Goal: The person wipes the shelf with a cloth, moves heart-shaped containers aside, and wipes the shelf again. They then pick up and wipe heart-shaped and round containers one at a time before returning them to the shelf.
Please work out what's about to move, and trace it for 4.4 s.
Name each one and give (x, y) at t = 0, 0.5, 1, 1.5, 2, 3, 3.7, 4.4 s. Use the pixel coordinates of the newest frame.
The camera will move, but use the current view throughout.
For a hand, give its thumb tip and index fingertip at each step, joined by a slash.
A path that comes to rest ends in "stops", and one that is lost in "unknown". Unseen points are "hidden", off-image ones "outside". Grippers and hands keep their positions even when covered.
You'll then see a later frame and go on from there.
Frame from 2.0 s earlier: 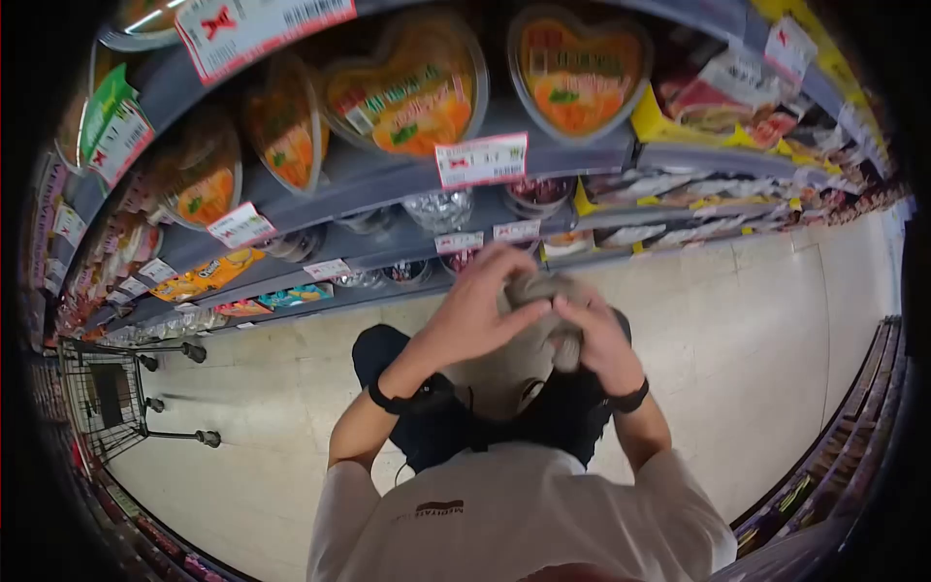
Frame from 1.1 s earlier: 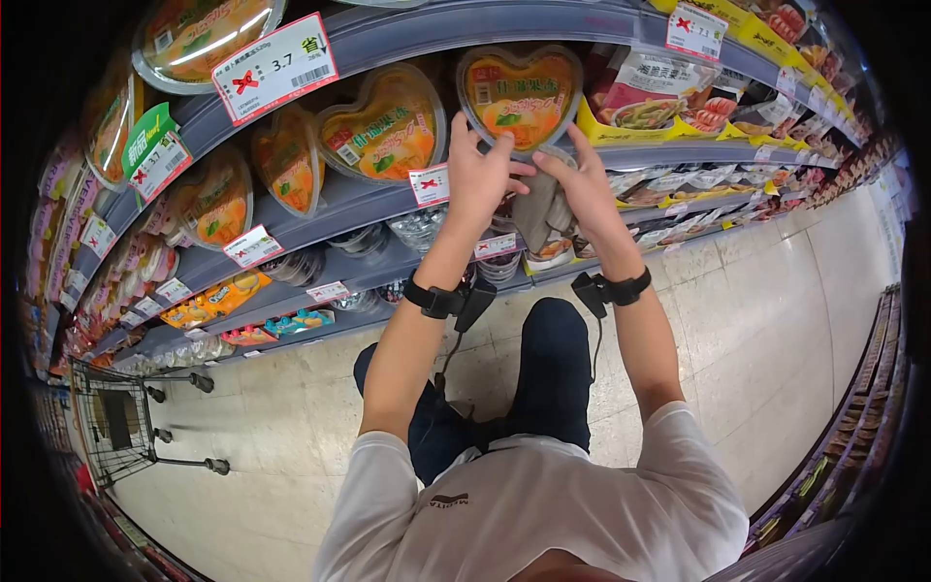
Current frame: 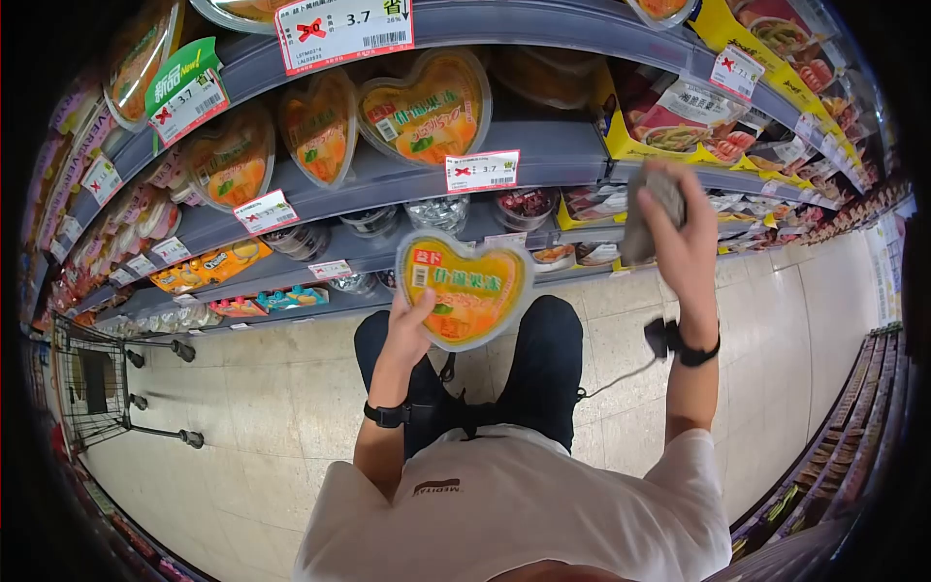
gray cloth: (650, 214) (556, 139) (570, 148) (553, 158) (530, 132) (496, 126) (536, 144) (521, 133)
heart-shaped orange jelly container: (464, 287) (403, 330) (387, 352) (391, 353) (389, 351) (390, 349) stops
left hand: (429, 289)/(432, 262) (377, 328)/(385, 314) (368, 350)/(384, 343) (373, 349)/(390, 343) (371, 350)/(388, 343) (372, 347)/(389, 341) stops
right hand: (644, 195)/(648, 167) (560, 157)/(554, 130) (565, 129)/(564, 140) (548, 123)/(542, 116) (541, 138)/(527, 128) (516, 144)/(513, 137) (504, 127)/(508, 128) (538, 140)/(522, 128)

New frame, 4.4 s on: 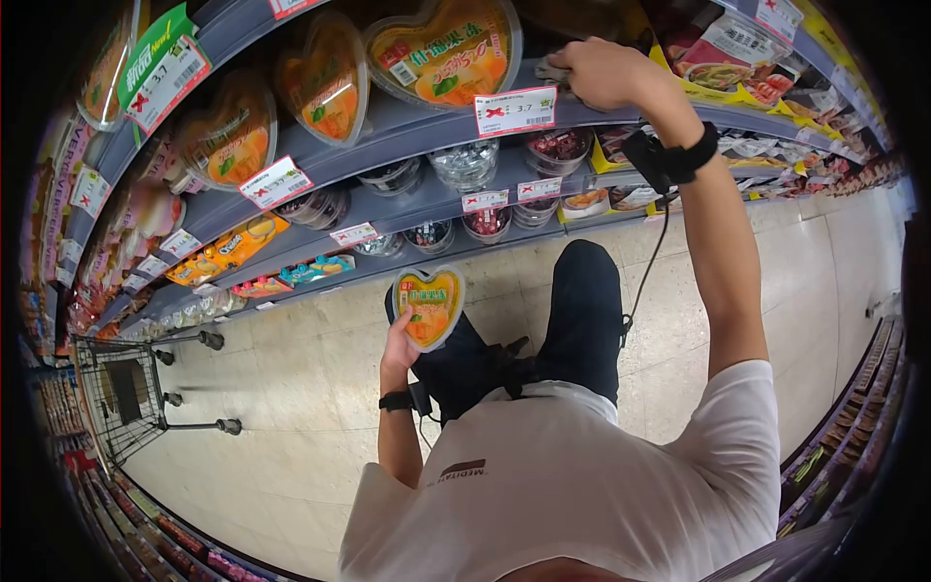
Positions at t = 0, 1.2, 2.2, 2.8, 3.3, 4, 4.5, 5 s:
gray cloth: (553, 70) (600, 62) (577, 78) (592, 70) (535, 62) (651, 234) (654, 207) (630, 84)
heart-shaped orange jelly container: (428, 307) (425, 306) (426, 310) (428, 308) (430, 306) (520, 281) (623, 111) (606, 21)
right hand: (573, 76)/(552, 65) (615, 74)/(615, 77) (571, 75)/(581, 65) (610, 77)/(606, 68) (560, 67)/(550, 61) (654, 201)/(656, 222) (666, 163)/(651, 163) (655, 43)/(646, 55)

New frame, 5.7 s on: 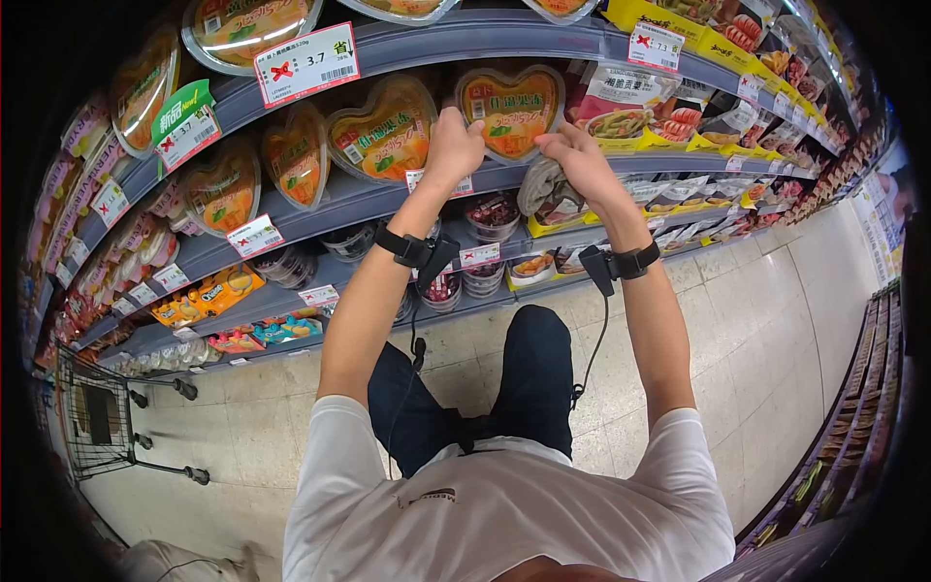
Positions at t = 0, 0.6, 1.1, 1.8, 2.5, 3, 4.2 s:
gray cloth: (545, 186) (544, 195) (517, 249) (532, 296) (516, 309) (518, 314) (414, 150)
heart-shaped orange jelly container: (383, 132) (383, 132) (383, 132) (383, 130) (389, 130) (397, 132) (397, 363)
left hand: (479, 121)/(463, 125) (489, 128)/(466, 129) (513, 256)/(498, 233) (393, 172)/(351, 162) (374, 154)/(345, 160) (380, 140)/(370, 146) (375, 346)/(387, 346)
right hand: (544, 145)/(557, 126) (543, 160)/(553, 136) (537, 209)/(522, 207) (554, 274)/(536, 273) (531, 288)/(521, 281) (531, 295)/(520, 287) (406, 159)/(411, 136)

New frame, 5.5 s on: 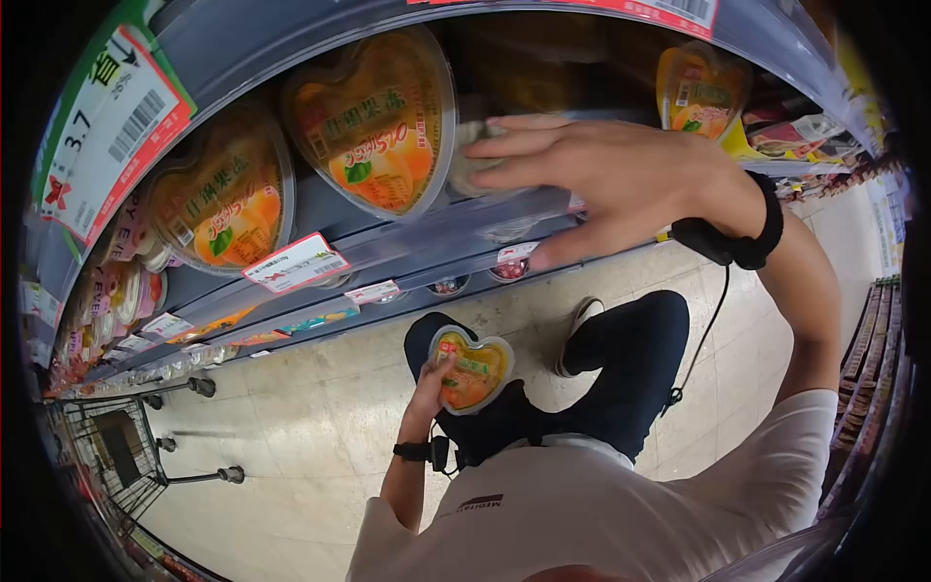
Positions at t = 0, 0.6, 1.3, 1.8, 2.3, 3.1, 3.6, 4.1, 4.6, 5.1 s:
gray cloth: (473, 157) (453, 161) (465, 149) (467, 156) (468, 164) (557, 141) (587, 126) hidden hidden hidden
right hand: (559, 243)/(492, 175) (511, 279)/(472, 194) (508, 169)/(508, 159) (479, 143)/(481, 142) (537, 202)/(459, 163) (587, 201)/(586, 172) (525, 146)/(603, 175) (508, 128)/(566, 144) (509, 135)/(556, 129) (535, 97)/(556, 103)

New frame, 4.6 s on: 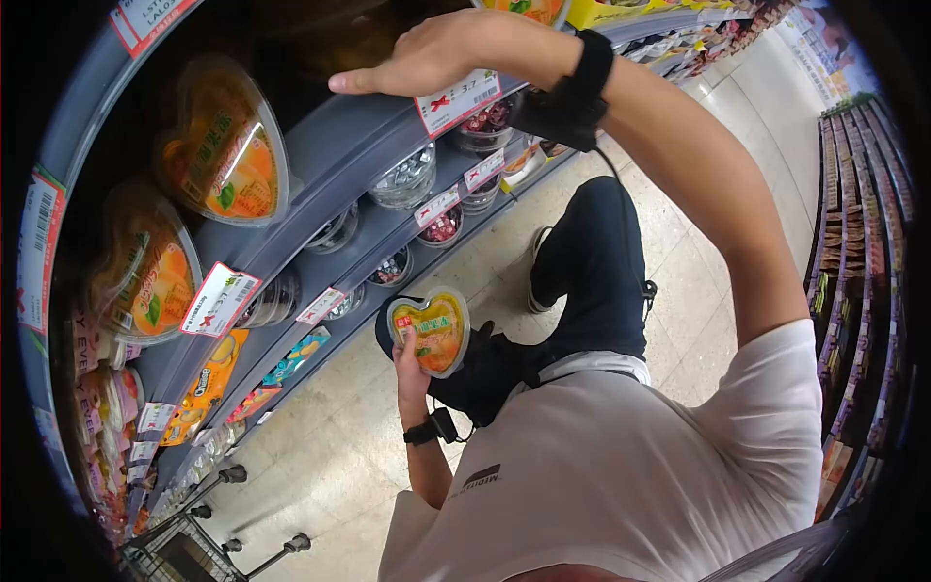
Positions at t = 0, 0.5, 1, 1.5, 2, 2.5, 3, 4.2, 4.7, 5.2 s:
gray cloth: hidden hidden (326, 111) (339, 126) (547, 94) (542, 148) (510, 105) (518, 125) (531, 141) (528, 143)
heart-shaped orange jelly container: (429, 330) (431, 331) (427, 337) (430, 335) (430, 321) (371, 29) (373, 19) (370, 28) stops
left hand: (409, 328)/(417, 318) (409, 329)/(416, 319) (407, 334)/(415, 325) (410, 332)/(417, 323) (394, 322)/(373, 298) (268, 87)/(263, 58) (320, 55)/(334, 73) (343, 71)/(322, 111) (353, 83)/(316, 102) (357, 90)/(312, 95)
right hand: (328, 97)/(391, 75) (348, 57)/(387, 54) (284, 161)/(380, 135) (362, 131)/(361, 119) (554, 54)/(553, 68) (504, 80)/(464, 27) (473, 49)/outside (473, 64)/(466, 22) (482, 93)/(469, 48) (484, 91)/(475, 44)

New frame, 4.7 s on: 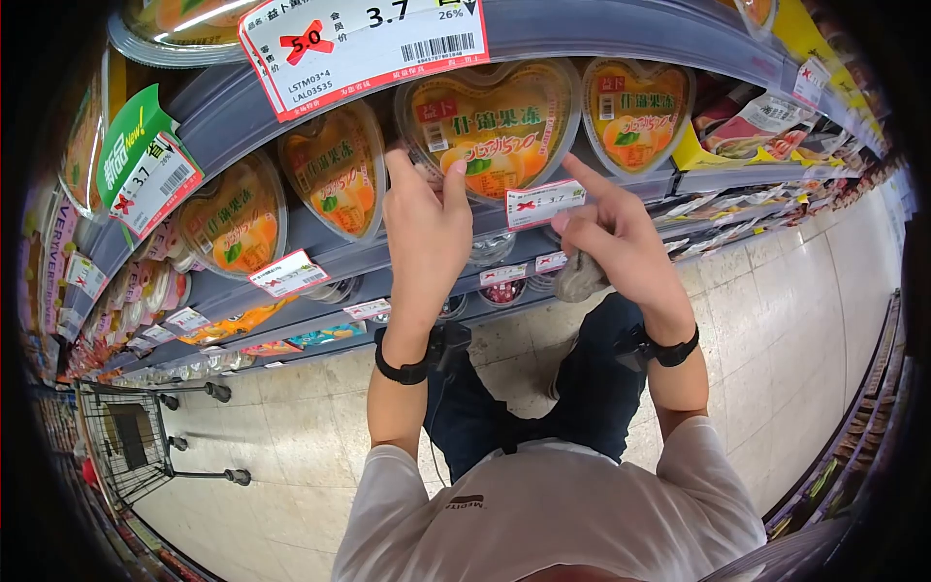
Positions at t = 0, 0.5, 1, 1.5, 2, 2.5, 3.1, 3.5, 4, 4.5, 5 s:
gray cloth: (582, 274) (579, 273) (576, 275) (582, 275) (547, 300) (581, 317) (571, 334) (431, 267) (394, 257) (404, 284) (417, 300)
heart-shaped orange jelly container: (335, 169) (335, 169) (335, 169) (335, 169) (335, 169) (335, 169) (335, 169) (326, 175) (320, 174) (306, 203) (336, 360)
left hand: (462, 164)/(427, 167) (463, 171)/(427, 157) (445, 167)/(427, 151) (446, 187)/(411, 157) (531, 303)/(520, 273) (503, 279)/(485, 259) (384, 202)/(322, 196) (336, 215)/(320, 225) (335, 206)/(326, 213) (263, 235)/(258, 211) (305, 364)/(315, 314)
right hand: (556, 221)/(569, 166) (559, 219)/(575, 163) (557, 224)/(565, 171) (572, 227)/(574, 180) (607, 259)/(557, 255) (614, 305)/(590, 288) (536, 306)/(541, 302) (385, 230)/(407, 210) (365, 206)/(388, 205) (385, 226)/(406, 230) (403, 295)/(414, 248)

